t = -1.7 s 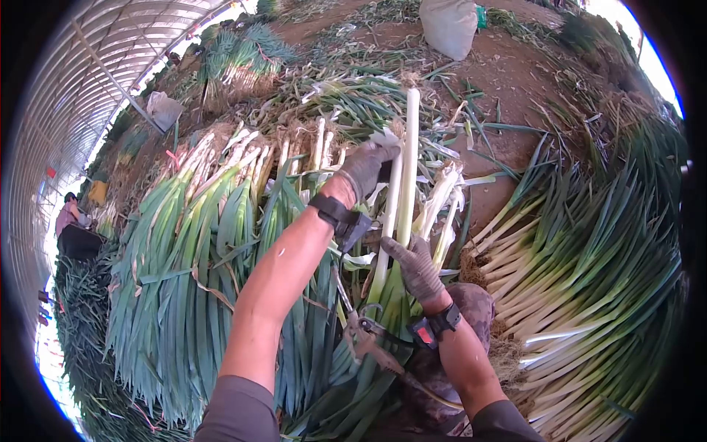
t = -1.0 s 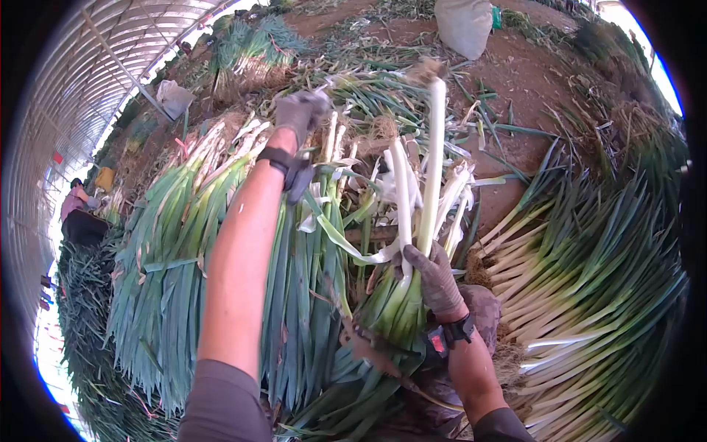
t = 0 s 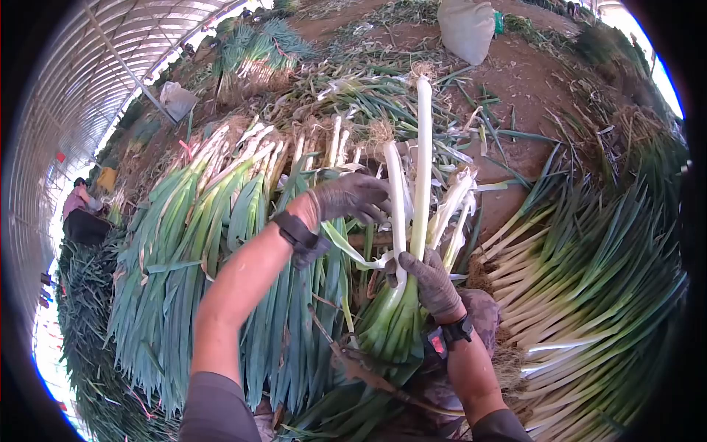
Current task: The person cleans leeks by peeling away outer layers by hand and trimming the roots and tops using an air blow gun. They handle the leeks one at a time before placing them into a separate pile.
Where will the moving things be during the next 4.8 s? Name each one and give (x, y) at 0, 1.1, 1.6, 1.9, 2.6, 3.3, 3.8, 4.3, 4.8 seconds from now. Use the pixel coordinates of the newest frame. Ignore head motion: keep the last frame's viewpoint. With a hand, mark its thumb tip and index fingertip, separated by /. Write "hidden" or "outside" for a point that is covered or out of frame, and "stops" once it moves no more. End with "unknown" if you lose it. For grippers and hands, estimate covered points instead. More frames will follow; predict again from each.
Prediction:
pair of white-stemmed leeks: (409, 254) (408, 259) (402, 262) (395, 261) (424, 252) (387, 256) (205, 189) hidden hidden
left hand: (388, 195)/(394, 199) (402, 190)/(409, 167) (350, 125)/(359, 132) (403, 64)/(415, 79) (230, 26)/(233, 25) (399, 147)/(410, 151) outside unknown
right hand: (405, 254)/(396, 254) (404, 261)/(392, 260) (397, 265)/(386, 263) (390, 270)/(379, 272) (420, 252)/(411, 253) (382, 267)/(391, 243) unknown

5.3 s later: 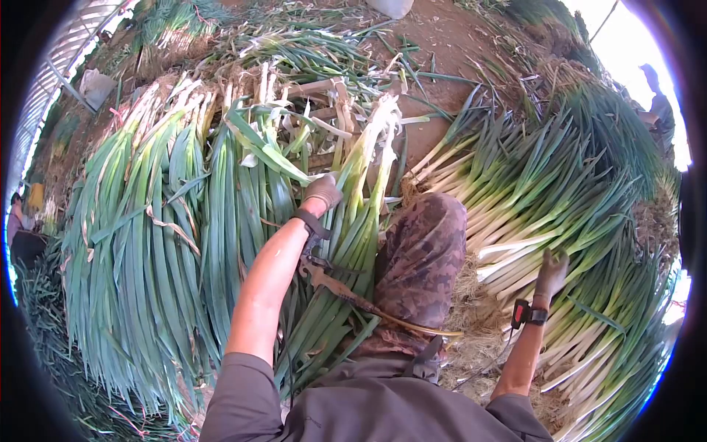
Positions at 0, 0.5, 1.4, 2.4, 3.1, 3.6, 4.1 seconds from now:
bunch of three leeks: (359, 182) (332, 183) (336, 189) (352, 198) (345, 198) (347, 189) (348, 178)
left hand: (338, 191)/(332, 184) (297, 206)/(297, 197) (352, 208)/(353, 201) (330, 200)/(313, 184) (264, 80)/(265, 73) (343, 164)/(331, 152) (329, 104)/(331, 96)
right hand: (546, 250)/(559, 251) (351, 177)/(360, 173) (361, 170)/(357, 171) (374, 162)/(375, 165) (353, 185)/(360, 187) (354, 185)/(360, 185) (345, 172)/(348, 164)

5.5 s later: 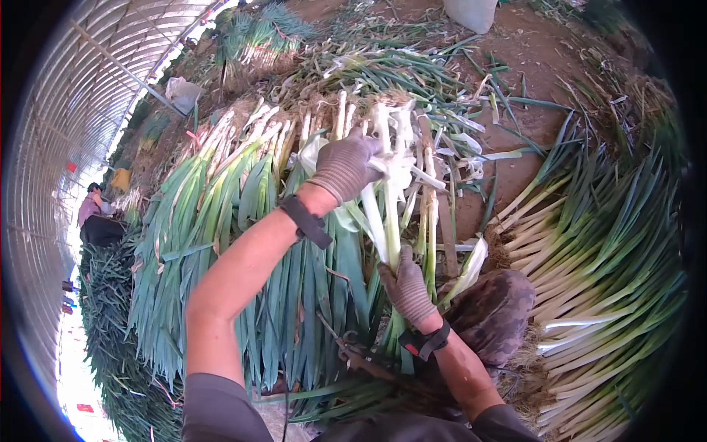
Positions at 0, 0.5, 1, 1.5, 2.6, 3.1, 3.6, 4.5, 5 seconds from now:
bunch of three leeks: (389, 249) (388, 261) (392, 261) (413, 261) (382, 242) (384, 249) (403, 242) (386, 240) (402, 237)
loose peeled leek leaves: hidden hidden hidden (324, 183) hidden hidden (339, 197) stops
left hand: (369, 167)/(369, 149) (347, 114)/(346, 101) (337, 61)/(340, 58) (265, 68)/(263, 69) (325, 179)/(316, 161) (256, 130)/(252, 125) (314, 293)/(310, 293) (328, 167)/(325, 166) (307, 209)/(287, 152)
right hand: (384, 264)/(395, 255) (379, 281)/(387, 255) (380, 277)/(384, 256) (403, 271)/(403, 253) (376, 251)/(390, 239) (372, 260)/(382, 247) (388, 249)/(404, 241) (382, 257)/(395, 246) (387, 256)/(400, 237)

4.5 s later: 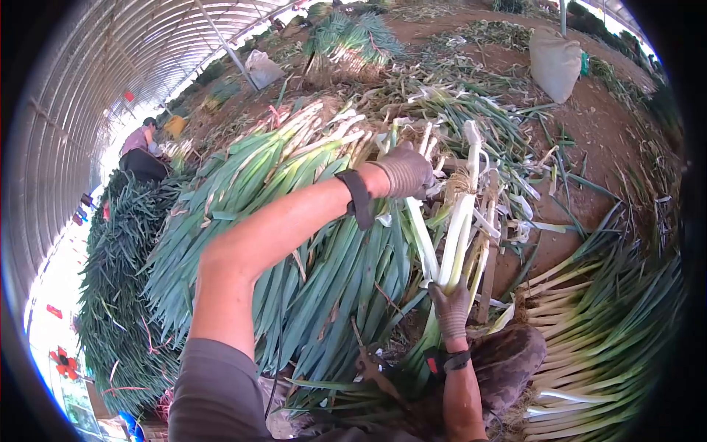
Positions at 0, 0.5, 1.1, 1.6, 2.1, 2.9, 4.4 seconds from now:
bunch of three leeks: (444, 271) (458, 273) (390, 264) (349, 270) (364, 312) hidden hidden
single slender leek: (474, 274) (474, 274) (474, 274) (474, 274) (474, 274) (474, 274) (464, 285)
left hand: (417, 191)/(414, 188) (390, 221)/(384, 163) (371, 212)/(371, 186) (321, 225)/(354, 230) (368, 266)/(408, 256) (448, 304)/(446, 294) (454, 325)/(454, 302)
right hand: (433, 285)/(446, 279) (441, 285)/(456, 272) (418, 283)/(428, 267) (365, 311)/(384, 280) (376, 228)/(329, 205) unknown

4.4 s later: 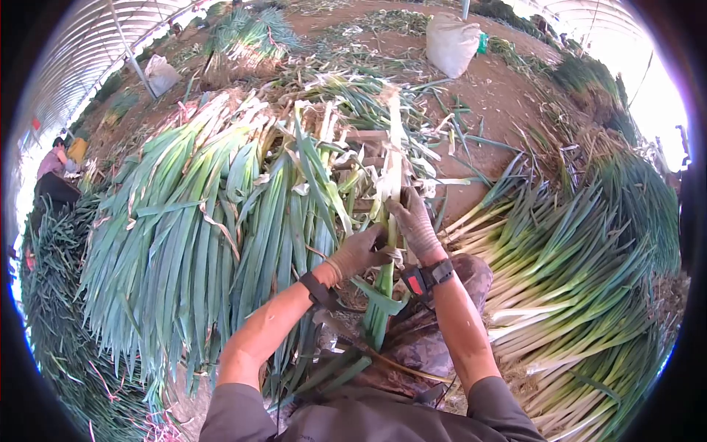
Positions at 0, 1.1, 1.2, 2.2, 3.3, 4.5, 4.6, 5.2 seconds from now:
single slender leek: (390, 227) (412, 207) (409, 205) (206, 159) (603, 169) hidden hidden hidden
air blow gun: (337, 329) (337, 329) (337, 329) (337, 329) (337, 329) (323, 329) (322, 329) (431, 222)
left hand: (394, 257)/(387, 238) (268, 139)/(263, 137) (299, 239)/(295, 231) (187, 22)/(203, 39) (345, 134)/(329, 103) (335, 266)/(332, 262) (331, 230)/(328, 229) (337, 272)/(333, 271)
right hand: (391, 199)/(392, 192) (405, 201)/(400, 207) (400, 200)/(397, 207) (355, 248)/(357, 240) (623, 224)/(631, 206) (346, 354)/(358, 325) (352, 359)/(363, 324) (426, 272)/(431, 248)

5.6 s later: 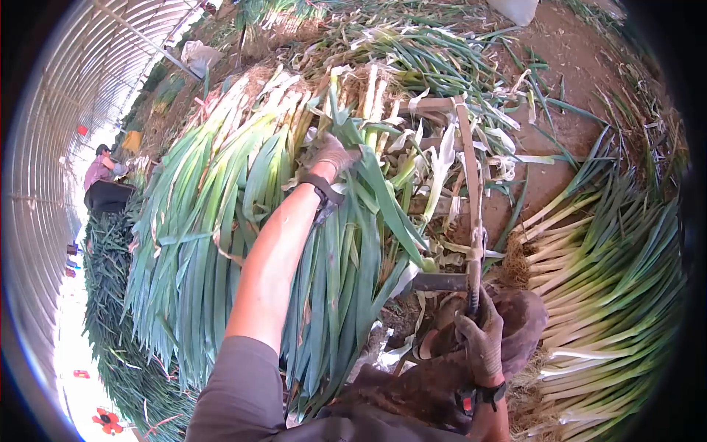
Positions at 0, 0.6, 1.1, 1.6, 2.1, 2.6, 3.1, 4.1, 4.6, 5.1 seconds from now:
air blow gun: (476, 260) (500, 238) (501, 245) (494, 246) (534, 254) (400, 297) (334, 330) (402, 304) (413, 321) (424, 321)
loose peeled leek leaves: (381, 188) (423, 185) (454, 88) hidden hidden hidden hidden hidden hidden hidden
handful of unpeeled leeks: hidden (377, 155) (377, 155) (377, 155) (394, 164) (361, 194) (361, 194) (360, 195) (369, 213) (369, 187)
left hand: (357, 155)/(321, 131) (395, 306)/(403, 301) (408, 88)/(375, 63) (422, 206)/(427, 196) (385, 160)/(382, 151) (389, 314)/(397, 283) (344, 339)/(346, 313) (376, 226)/(350, 205) (383, 243)/(379, 230) (391, 208)/(373, 198)
right hand: (461, 318)/(468, 287) (477, 303)/(482, 276) (478, 307)/(484, 278) (477, 308)/(481, 278) (499, 326)/(503, 290) (411, 355)/(420, 317) (353, 368)/(366, 330) (400, 340)/(413, 313) (408, 349)/(425, 320) (418, 353)/(432, 324)

